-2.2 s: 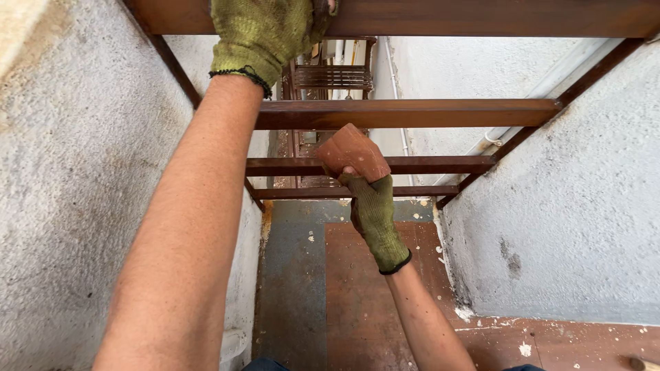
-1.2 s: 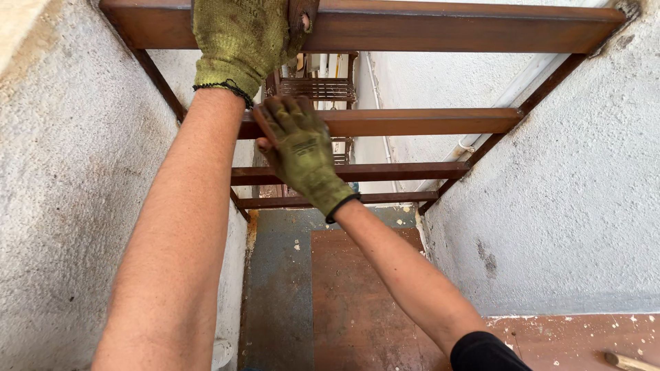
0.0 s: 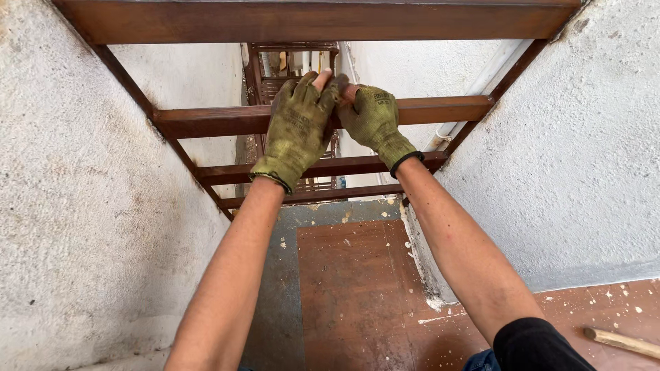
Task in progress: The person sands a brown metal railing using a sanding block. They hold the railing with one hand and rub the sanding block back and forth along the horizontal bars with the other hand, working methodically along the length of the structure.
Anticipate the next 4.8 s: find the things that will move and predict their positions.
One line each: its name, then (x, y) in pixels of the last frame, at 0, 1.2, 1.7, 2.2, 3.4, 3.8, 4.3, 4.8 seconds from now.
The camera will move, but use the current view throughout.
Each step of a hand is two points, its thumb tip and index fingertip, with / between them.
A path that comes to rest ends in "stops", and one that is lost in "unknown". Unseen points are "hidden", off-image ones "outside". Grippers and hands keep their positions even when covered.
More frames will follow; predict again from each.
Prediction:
reddish-brown folded sandpaper: (335, 93) (276, 132) (227, 125) (226, 128) (246, 126) (222, 126) (210, 124) (183, 121)
left hand: (327, 115)/(337, 86) (281, 127)/(268, 121) (239, 127)/(225, 120) (229, 139)/(230, 119) (251, 124)/(259, 129) (228, 125)/(222, 124) (213, 119)/(199, 124) (192, 115)/(177, 120)
right hand: (338, 95)/(342, 103) (360, 98)/(385, 117) (362, 97)/(383, 116) (362, 95)/(384, 115) (366, 95)/(390, 115) (361, 96)/(385, 119) (361, 94)/(387, 119) (367, 92)/(392, 117)

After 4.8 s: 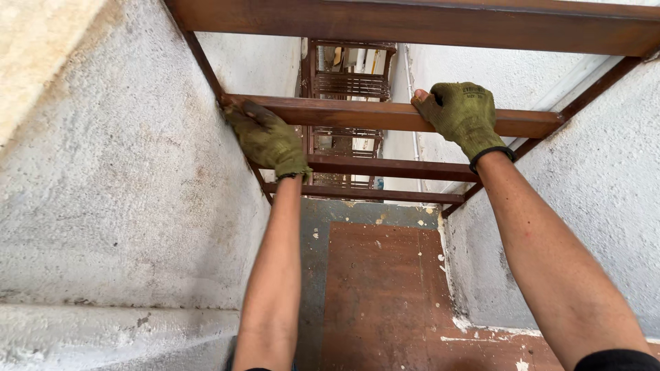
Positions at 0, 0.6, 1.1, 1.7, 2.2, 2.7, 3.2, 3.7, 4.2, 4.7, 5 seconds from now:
reddish-brown folded sandpaper: (235, 106) (290, 116) (285, 111) (314, 120) (322, 116) (307, 120) (285, 119) (301, 122) (268, 112) (312, 122) (257, 121)
left hand: (244, 101)/(229, 105) (294, 112)/(295, 113) (297, 115)/(281, 115) (311, 114)/(307, 114) (325, 112)/(327, 116) (310, 115)/(314, 121) (294, 121)/(289, 115) (307, 116)/(308, 117) (285, 114)/(270, 111) (320, 126)/(306, 120) (289, 115)/(282, 113)
right hand: (412, 93)/(435, 121) (411, 95)/(433, 119) (412, 94)/(433, 120) (414, 94)/(436, 119) (416, 91)/(435, 114) (411, 92)/(431, 117) (413, 92)/(431, 116) (417, 93)/(435, 118) (420, 89)/(436, 114) (430, 89)/(441, 109) (433, 86)/(445, 109)

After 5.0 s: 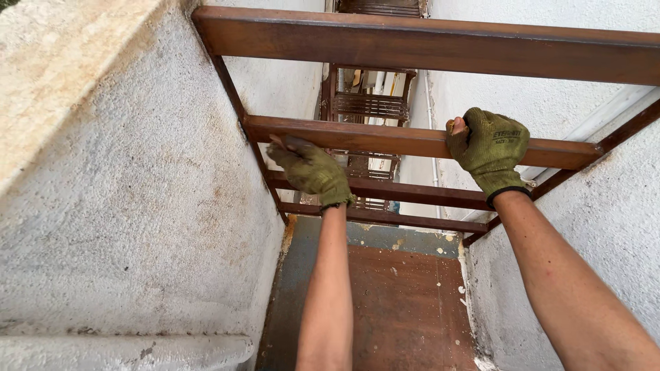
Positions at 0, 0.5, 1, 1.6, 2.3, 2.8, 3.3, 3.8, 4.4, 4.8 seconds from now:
reddish-brown folded sandpaper: (278, 142) (308, 131) (258, 142) (284, 131) (364, 141) (321, 136) (280, 135) (332, 135) (314, 138) (327, 140)
left hand: (309, 137)/(303, 135) (323, 138)/(302, 132) (274, 140)/(260, 140) (321, 132)/(304, 133) (376, 141)/(369, 134) (318, 145)/(317, 136) (307, 138)/(287, 136) (348, 134)/(323, 135) (331, 135)/(309, 139) (339, 147)/(333, 142)

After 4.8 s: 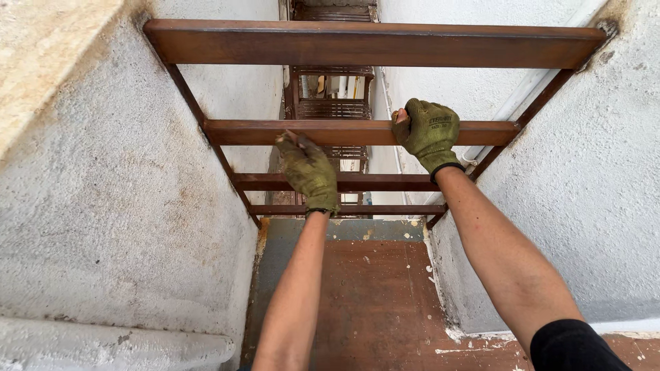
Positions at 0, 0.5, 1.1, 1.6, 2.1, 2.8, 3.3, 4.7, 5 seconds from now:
reddish-brown folded sandpaper: (292, 137) (346, 138) (327, 144) (331, 141) (235, 143) (216, 127) (232, 143) (215, 126) (213, 126)
left hand: (304, 142)/(299, 139) (352, 139)/(345, 137) (330, 143)/(309, 140) (333, 142)/(320, 140) (241, 138)/(225, 148) (238, 131)/(221, 133) (246, 151)/(239, 136) (235, 143)/(213, 132) (228, 138)/(211, 127)

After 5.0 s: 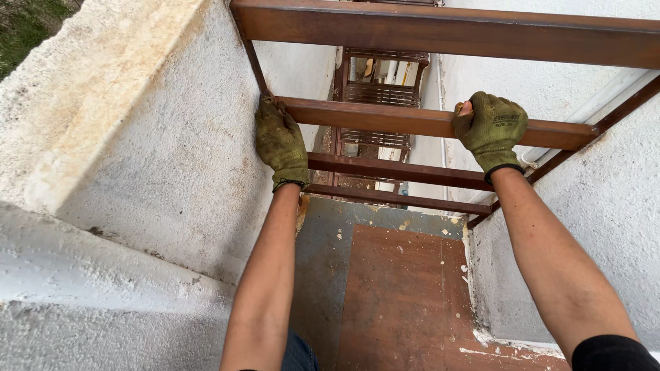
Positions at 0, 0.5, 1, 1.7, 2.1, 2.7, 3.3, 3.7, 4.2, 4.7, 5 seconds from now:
reddish-brown folded sandpaper: (271, 103) (261, 90) (259, 102) (267, 109) (269, 100) (274, 112) (276, 124) (262, 90) (282, 115) (275, 110) (342, 118)
left hand: (284, 116)/(269, 103) (285, 117)/(268, 107) (279, 121)/(279, 117) (286, 126)/(272, 116) (287, 123)/(276, 113) (291, 127)/(277, 116) (289, 134)/(280, 124) (281, 124)/(273, 111) (299, 125)/(295, 115) (294, 119)/(284, 112) (339, 130)/(337, 115)

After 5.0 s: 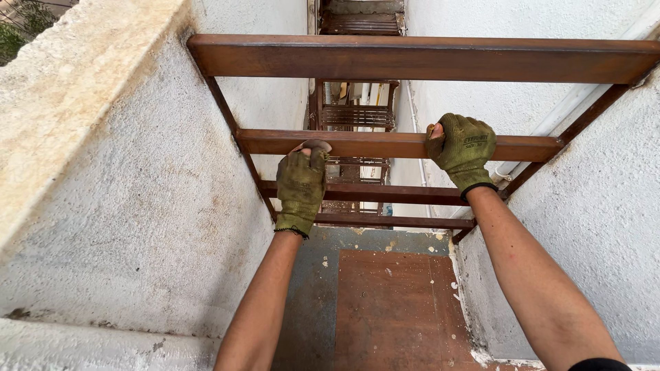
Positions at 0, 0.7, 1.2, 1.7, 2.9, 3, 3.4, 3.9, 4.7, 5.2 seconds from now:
reddish-brown folded sandpaper: (315, 147) (264, 134) (320, 139) (274, 136) (229, 128) (244, 131) (295, 132) (257, 146) (242, 137) (228, 141)
left hand: (312, 160)/(309, 145) (283, 148)/(270, 140) (319, 154)/(310, 143) (289, 143)/(279, 143) (251, 134)/(239, 132) (266, 135)/(250, 135) (307, 144)/(291, 133) (267, 146)/(248, 146) (261, 139)/(253, 135) (249, 146)/(233, 146)

